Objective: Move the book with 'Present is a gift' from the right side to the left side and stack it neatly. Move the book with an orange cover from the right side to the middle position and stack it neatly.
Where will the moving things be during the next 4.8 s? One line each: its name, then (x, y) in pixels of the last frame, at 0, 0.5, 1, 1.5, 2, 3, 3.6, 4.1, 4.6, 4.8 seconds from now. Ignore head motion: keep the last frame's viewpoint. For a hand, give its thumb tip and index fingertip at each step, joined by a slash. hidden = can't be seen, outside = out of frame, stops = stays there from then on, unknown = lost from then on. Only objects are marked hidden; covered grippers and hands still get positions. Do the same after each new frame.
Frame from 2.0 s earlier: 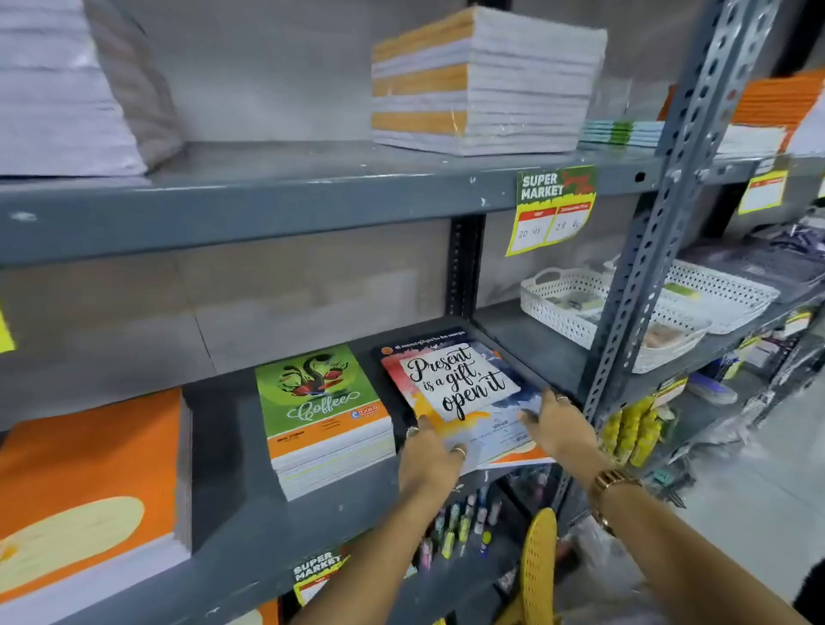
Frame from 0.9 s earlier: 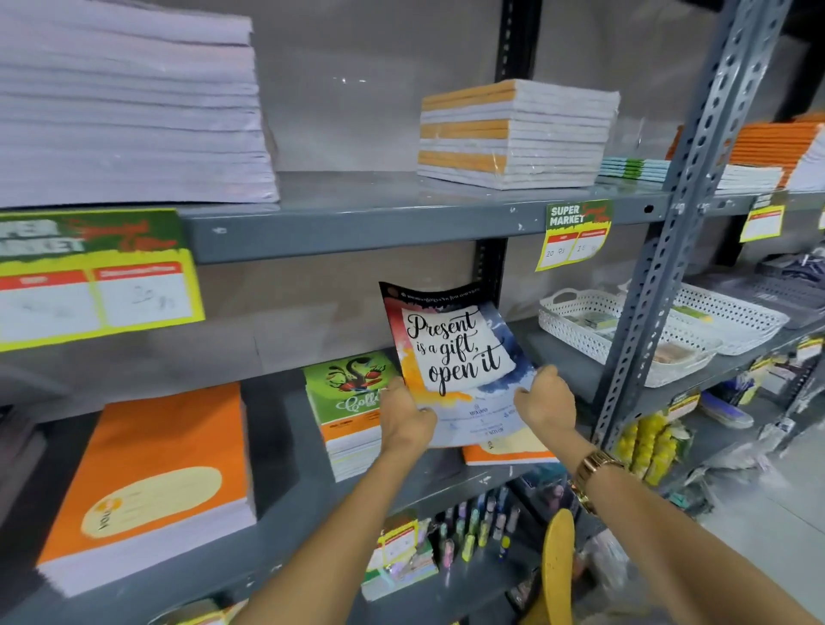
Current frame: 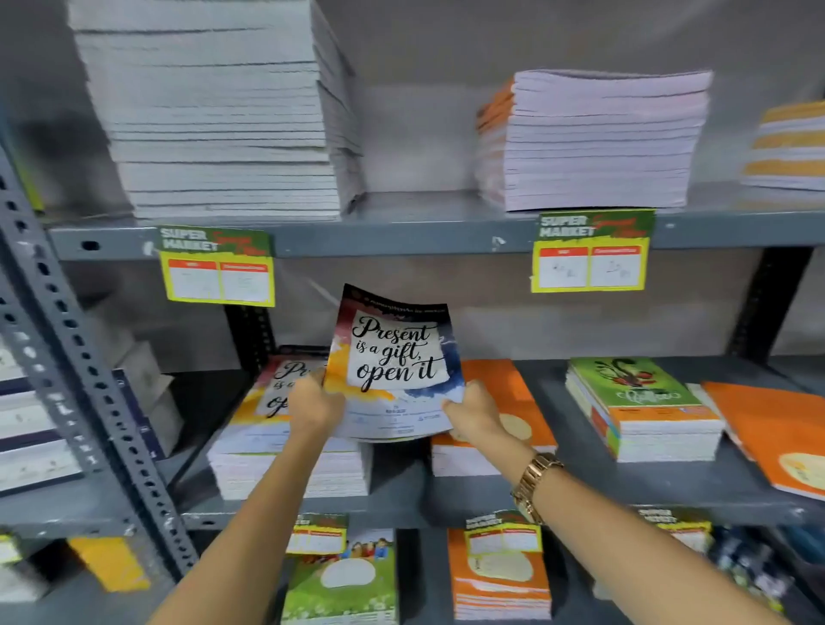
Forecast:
'Present is a gift' book: (393, 366) (322, 395) (316, 398) (308, 392) stops
orange notebook: (777, 434) (777, 434) (777, 434) (777, 434) (777, 434) (824, 435) (682, 355) (502, 373) (496, 400) (487, 403)
left hand: (326, 401)/(332, 380) (246, 413)/(255, 398) (238, 426)/(245, 414) (384, 375)/(387, 360) (623, 389)/(626, 369) (783, 459)/(794, 468) (642, 396)/(641, 399) (472, 421)/(480, 425) (501, 405)/(487, 412) (572, 394)/(566, 406)
right hand: (448, 400)/(457, 394) (354, 425)/(366, 418) (345, 429)/(364, 425) (494, 378)/(500, 364) (753, 451)/(762, 431) outside (752, 394)/(769, 393) (555, 393)/(568, 388) (593, 392)/(591, 384) (674, 395)/(659, 379)

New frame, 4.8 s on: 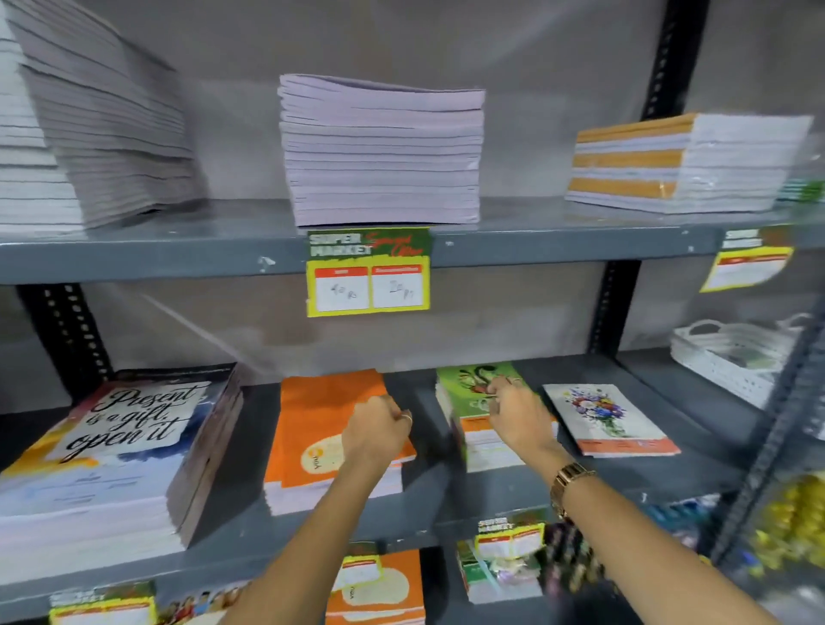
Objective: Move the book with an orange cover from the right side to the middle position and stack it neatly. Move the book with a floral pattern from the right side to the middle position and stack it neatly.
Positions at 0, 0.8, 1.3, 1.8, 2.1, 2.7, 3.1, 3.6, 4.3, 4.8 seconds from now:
floral notebook: (606, 417) (606, 415) (608, 416) (619, 393) (598, 355) (493, 392) (502, 396) stops
floral notebook: hidden hidden hidden (633, 420) (633, 420) (633, 420) (633, 420) (612, 410) (616, 407) (611, 346)
left hand: (402, 412)/(397, 425) (595, 444)/(589, 435) (618, 475)/(582, 485) (585, 516)/(571, 464) (538, 524)/(526, 474) (467, 533)/(464, 484) (501, 519)/(490, 477) (572, 501)/(557, 462) (595, 507)/(575, 461) (551, 524)/(551, 478)
right hand: (502, 403)/(493, 387) (634, 429)/(663, 447) (628, 439)/(657, 438) (662, 396)/(678, 399) (642, 369)/(647, 373) (526, 398)/(534, 403) (553, 385)/(562, 397) (626, 419)/(650, 432) (631, 433)/(654, 433) (651, 357)/(658, 363)

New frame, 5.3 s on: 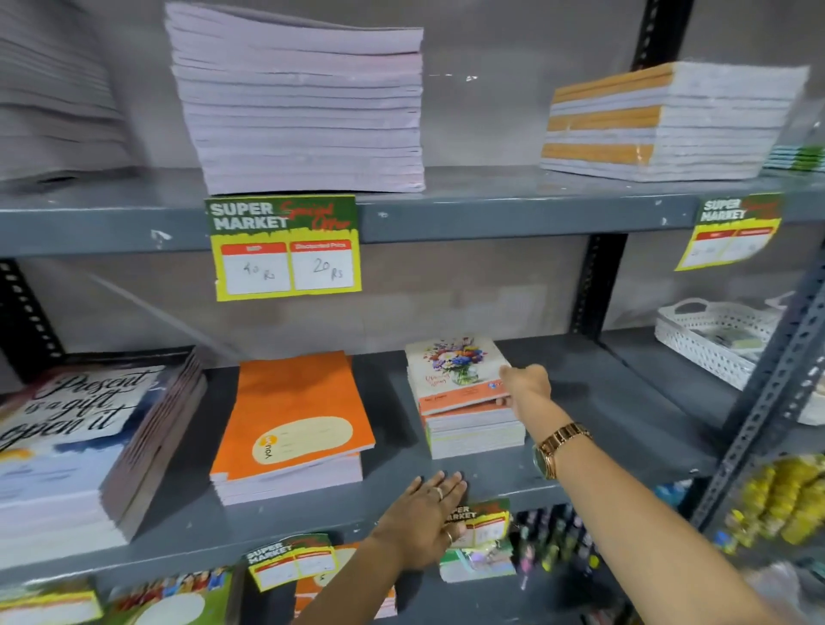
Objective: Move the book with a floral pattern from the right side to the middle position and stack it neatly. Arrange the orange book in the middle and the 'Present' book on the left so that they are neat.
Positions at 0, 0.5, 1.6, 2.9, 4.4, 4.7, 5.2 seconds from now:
left hand: (462, 519)/(466, 472) (411, 422)/(410, 410) (450, 419)/(440, 398) (437, 421)/(436, 381) (339, 419)/(342, 380) (293, 446)/(288, 407) (267, 464)/(278, 425)
right hand: (505, 374)/(504, 378) (536, 375)/(523, 378) (517, 390)/(502, 406) (518, 409)/(510, 379) (456, 398)/(446, 364) (369, 410)/(362, 381) (331, 451)/(333, 420)

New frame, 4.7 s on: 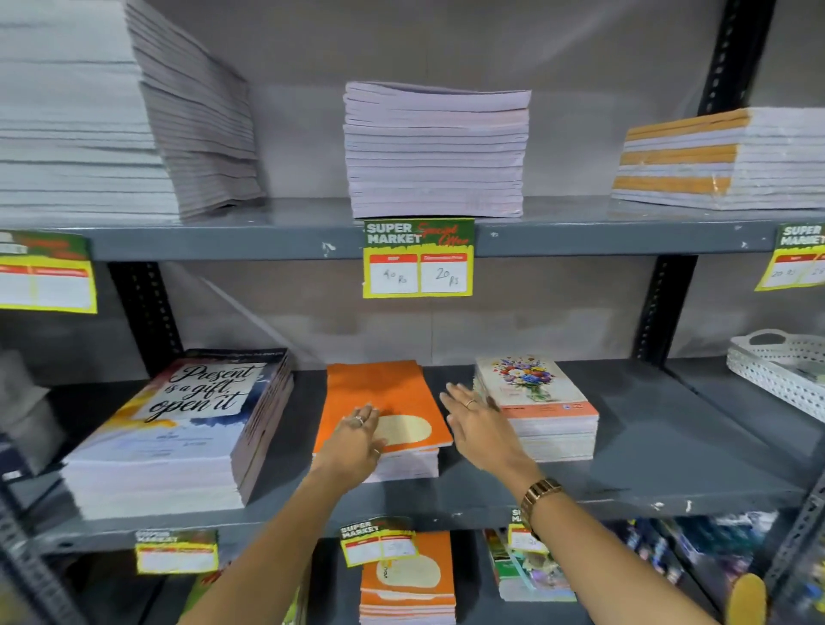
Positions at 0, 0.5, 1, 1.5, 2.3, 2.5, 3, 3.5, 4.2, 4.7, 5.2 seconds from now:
'Present is a gift' book: (191, 403) (191, 403) (191, 403) (191, 403) (191, 403) (191, 403) (191, 403) (191, 403) (206, 406) stops
left hand: (382, 437)/(376, 403) (360, 450)/(367, 418) (344, 444)/(353, 410) (345, 444)/(353, 411) (347, 449)/(352, 411) (348, 449)/(353, 411) (335, 450)/(330, 411) (177, 475)/(164, 424) (96, 471)/(131, 430) (122, 461)/(132, 428) (114, 465)/(129, 436)
right hand: (451, 409)/(443, 384) (415, 444)/(414, 419) (407, 447)/(407, 422) (411, 446)/(408, 420) (420, 447)/(406, 419) (421, 447)/(407, 419) (395, 451)/(400, 418) (247, 460)/(264, 419) (174, 466)/(190, 424) (181, 461)/(188, 426) (181, 458)/(187, 426)

